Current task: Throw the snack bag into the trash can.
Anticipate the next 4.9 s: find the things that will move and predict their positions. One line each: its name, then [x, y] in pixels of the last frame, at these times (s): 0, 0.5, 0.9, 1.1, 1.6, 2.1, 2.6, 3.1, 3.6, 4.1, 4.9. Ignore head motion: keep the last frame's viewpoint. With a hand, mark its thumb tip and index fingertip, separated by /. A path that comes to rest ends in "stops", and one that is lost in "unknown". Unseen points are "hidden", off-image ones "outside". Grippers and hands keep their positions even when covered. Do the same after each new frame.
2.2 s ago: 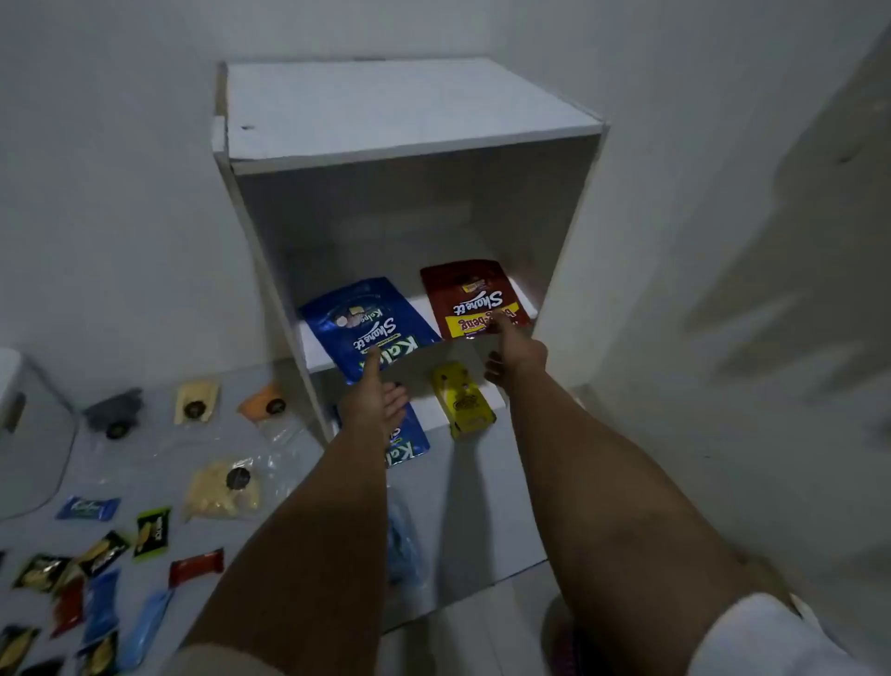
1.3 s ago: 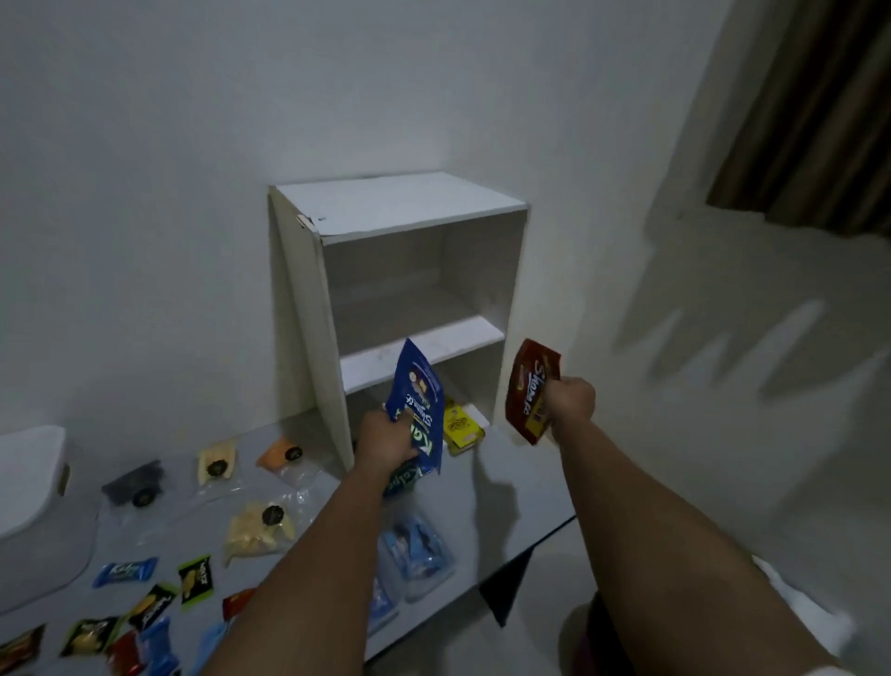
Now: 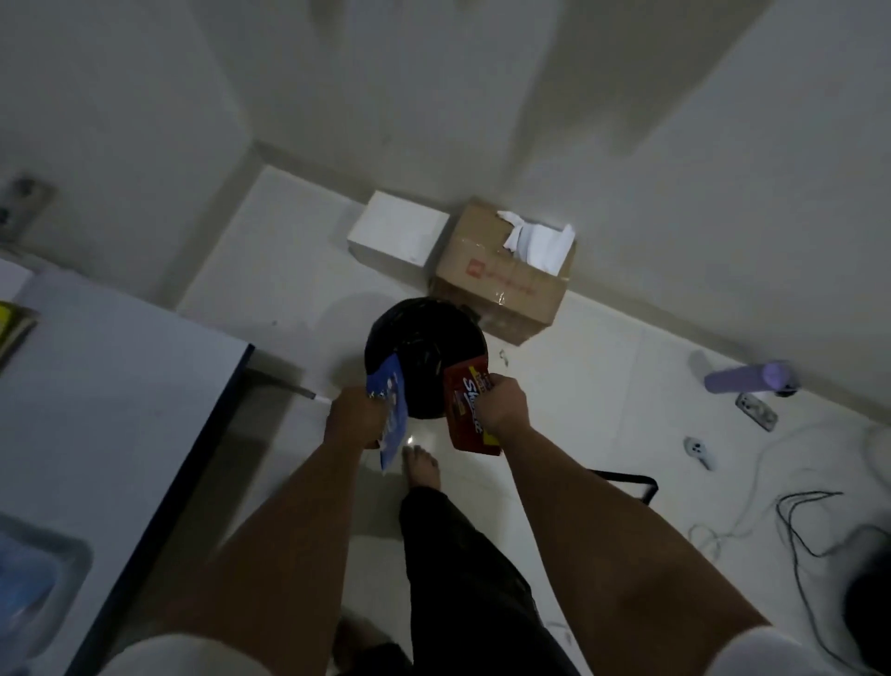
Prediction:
blue Kalpa snack pouch: [390, 407] [419, 356] [409, 351] stops
red Beng-Beng snack pouch: [471, 406] [450, 376] [418, 376] stops
blue Kalpa snack pouch: outside outside outside outside outside outside outside outside outside outside [360, 361]
yellow snack pouch: [11, 329] [11, 329] [11, 329] [11, 329] [11, 329] [11, 329] [11, 329] [2, 315] [39, 314] [79, 316] [477, 341]
left hand: [380, 408]/[381, 423] [416, 343]/[415, 357] [344, 349]/[346, 361] [248, 381]/[256, 399] outside outside outside outside outside outside [311, 426]/[325, 428]
right hand: [478, 402]/[475, 395] [465, 341]/[459, 332] [425, 338]/[421, 338] [365, 354]/[365, 351] [24, 447]/[41, 401] outside outside outside/[1, 285] outside outside [482, 409]/[493, 401]

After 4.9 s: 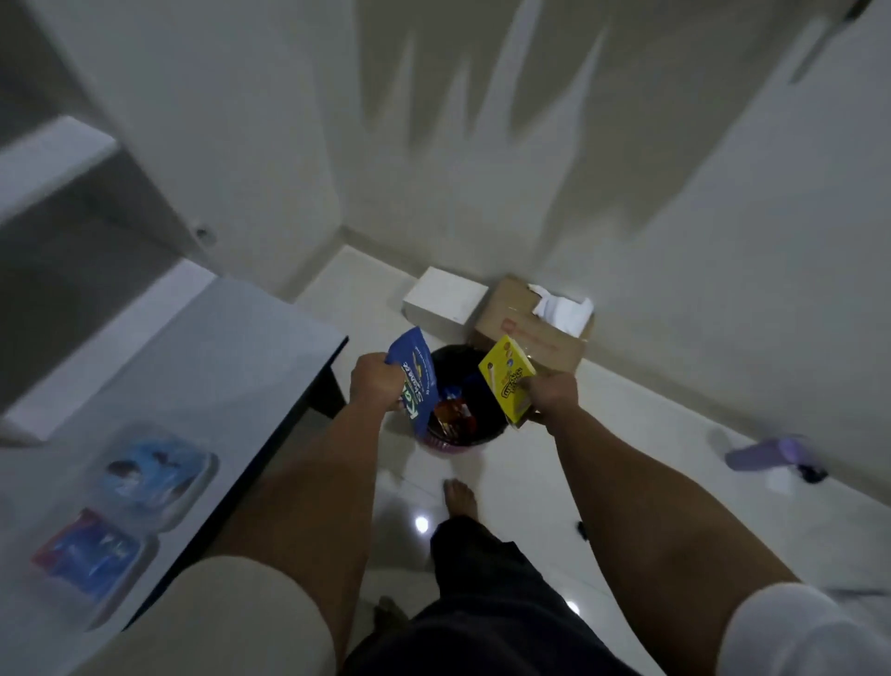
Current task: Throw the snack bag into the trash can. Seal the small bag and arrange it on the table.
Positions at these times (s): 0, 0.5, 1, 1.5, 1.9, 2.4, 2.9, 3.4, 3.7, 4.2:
blue Kalpa snack pouch: [414, 375] [453, 402] [448, 401] [448, 401] hidden hidden hidden hidden hidden hidden
yellow snack pouch: [508, 378] [496, 404] [464, 412] [464, 412] hidden hidden hidden hidden hidden hidden
left hand: [397, 373]/[406, 378] [455, 359]/[456, 362] [459, 328]/[455, 341] [322, 372]/[332, 387] outside outside outside outside outside outside
right hand: [516, 386]/[524, 388] [516, 364]/[523, 370] [510, 333]/[521, 340] [384, 362]/[395, 365] [117, 572]/[133, 566] outside outside outside outside outside

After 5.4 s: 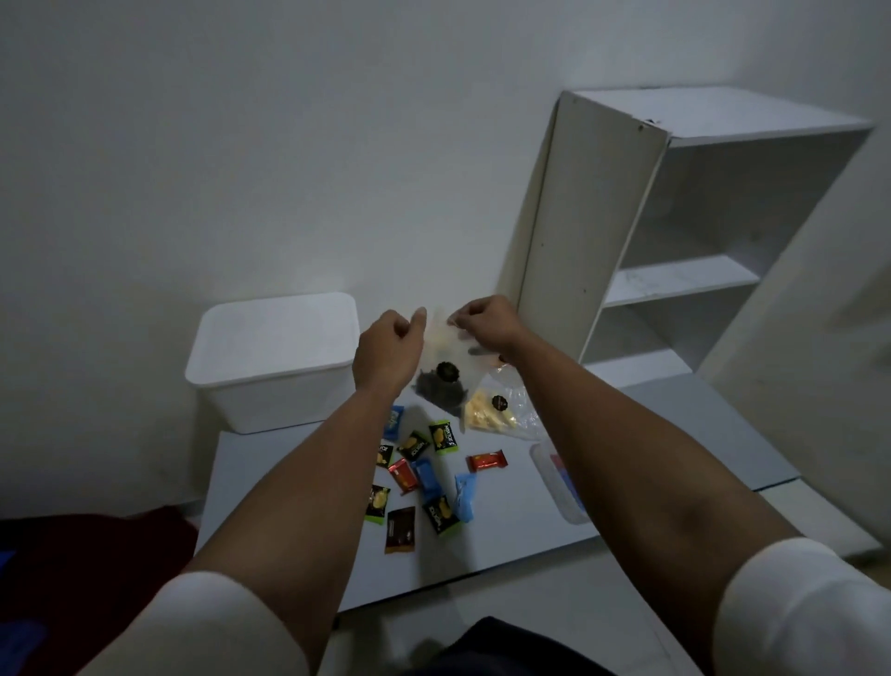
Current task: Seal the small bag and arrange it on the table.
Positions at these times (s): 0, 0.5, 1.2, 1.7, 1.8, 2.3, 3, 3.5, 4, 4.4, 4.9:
small clear bag of dark snacks: [444, 371] [463, 357] [486, 334] [477, 321] [481, 322] [457, 316] [422, 326] [415, 329] [412, 323] [410, 333] [396, 324]
left hand: [419, 310]/[412, 340] [455, 292]/[455, 307] [490, 273]/[495, 286] [484, 266]/[490, 280] [483, 266]/[493, 276] [453, 265]/[460, 275] [392, 271]/[405, 285] [395, 273]/[403, 282] [387, 266]/[398, 277] [379, 271]/[392, 286] [368, 263]/[385, 276]
right hand: [454, 318]/[452, 325] [481, 296]/[472, 302] [511, 280]/[504, 283] [510, 272]/[509, 275] [509, 272]/[517, 271] [481, 266]/[491, 266] [430, 273]/[433, 277] [417, 277]/[417, 283] [410, 269]/[419, 274] [403, 278]/[412, 283] [411, 270]/[412, 281]

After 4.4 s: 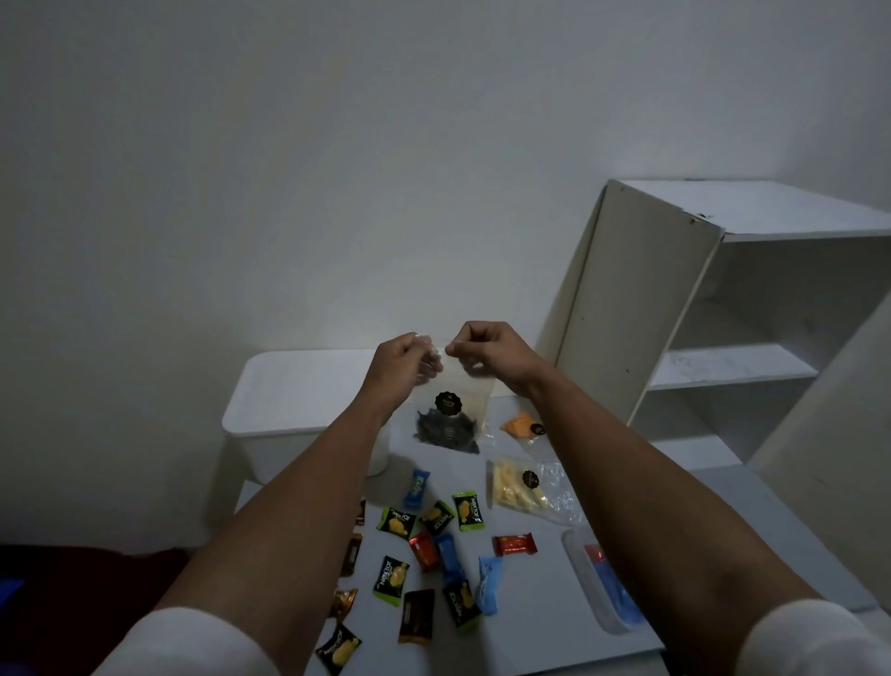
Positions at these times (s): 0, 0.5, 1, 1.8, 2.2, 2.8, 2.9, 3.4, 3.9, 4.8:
small clear bag of dark snacks: [448, 403] [434, 393] [433, 389] [453, 409] [438, 416] [435, 413] [436, 409] [432, 403] [449, 403] [444, 396]
left hand: [425, 342]/[436, 357] [416, 333]/[430, 347] [414, 329]/[427, 348] [434, 335]/[430, 361] [424, 342]/[439, 358] [432, 351]/[441, 371] [433, 352]/[443, 370] [436, 353]/[435, 372] [431, 348]/[432, 368] [440, 371]/[436, 384]
right hand: [449, 351]/[457, 356] [457, 344]/[456, 354] [469, 343]/[464, 352] [441, 353]/[443, 365] [440, 354]/[433, 363] [446, 364]/[447, 367] [444, 361]/[449, 367] [451, 365]/[456, 369] [449, 357]/[445, 362] [455, 381]/[451, 387]

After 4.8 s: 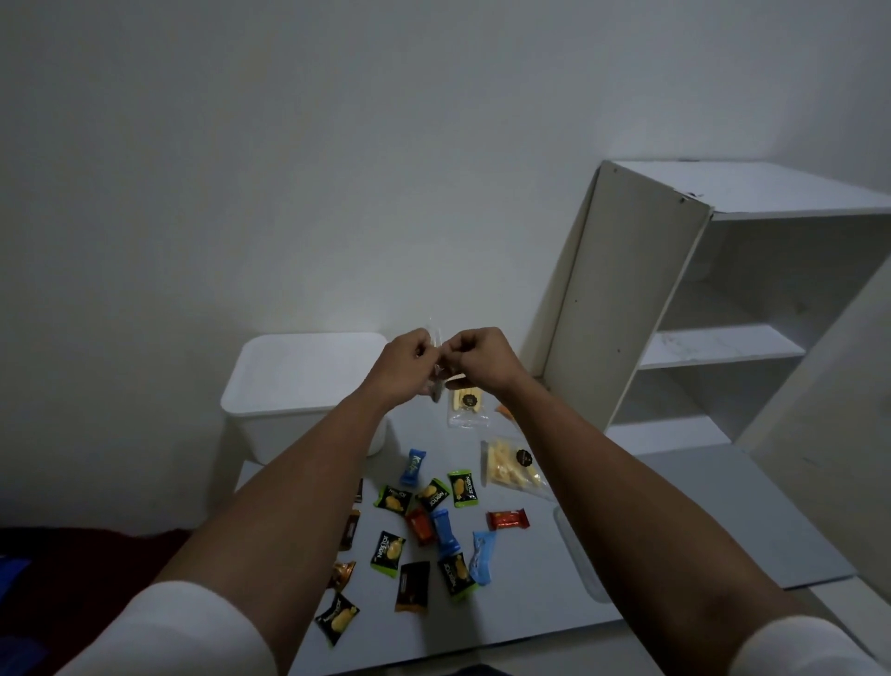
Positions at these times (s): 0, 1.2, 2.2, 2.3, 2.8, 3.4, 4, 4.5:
small clear bag of dark snacks: [437, 374] [431, 391] [456, 378] [452, 378] [409, 378] stops
left hand: [432, 349]/[428, 361] [433, 350]/[441, 370] [436, 364]/[440, 367] [435, 374]/[435, 379] [415, 379]/[393, 376] [457, 415]/[450, 405] [468, 398]/[460, 398] [481, 395]/[479, 404]
right hand: [447, 358]/[444, 364] [447, 344]/[444, 351] [470, 367]/[467, 371] [466, 366]/[463, 369] [429, 368]/[426, 369] [480, 404]/[485, 411] [477, 380]/[479, 383] [485, 391]/[481, 393]

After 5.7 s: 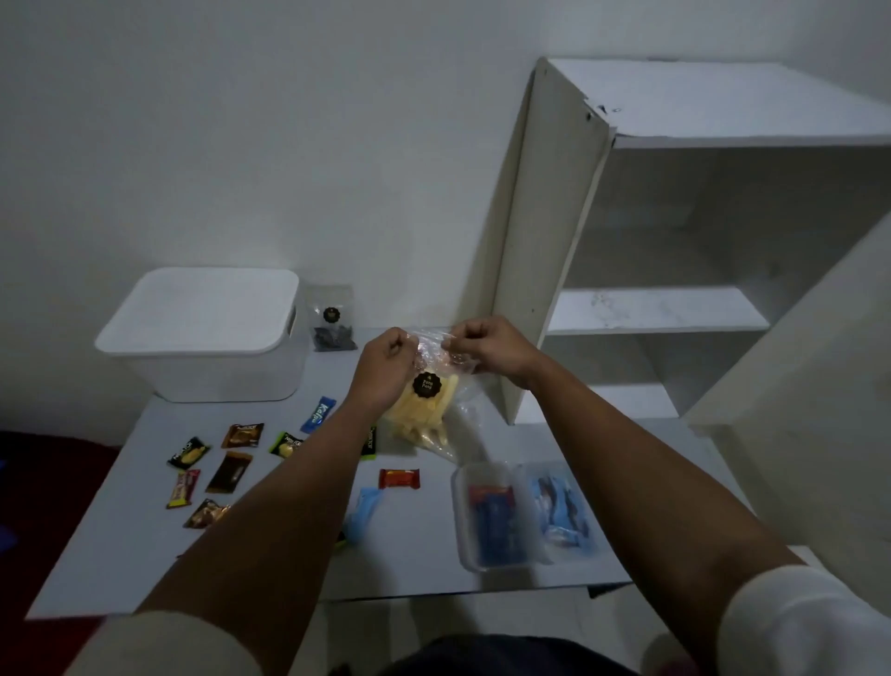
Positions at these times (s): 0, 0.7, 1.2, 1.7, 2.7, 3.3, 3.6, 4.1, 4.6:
small clear bag of yellow sticks: [426, 387] [458, 387] [451, 387] [455, 390] [477, 398] [478, 400] [476, 401] [426, 383] [374, 375]
left hand: [413, 339]/[416, 356] [444, 331]/[449, 350] [441, 331]/[446, 341] [453, 341]/[454, 343] [472, 344]/[475, 354] [476, 353]/[479, 359] [458, 350]/[469, 359] [397, 331]/[412, 346] [371, 319]/[379, 334]
right hand: [444, 346]/[449, 352] [453, 335]/[456, 342] [465, 336]/[464, 343] [469, 345]/[467, 353] [492, 341]/[489, 347] [493, 350]/[490, 359] [487, 349]/[486, 357] [458, 335]/[460, 345] [396, 331]/[398, 341]

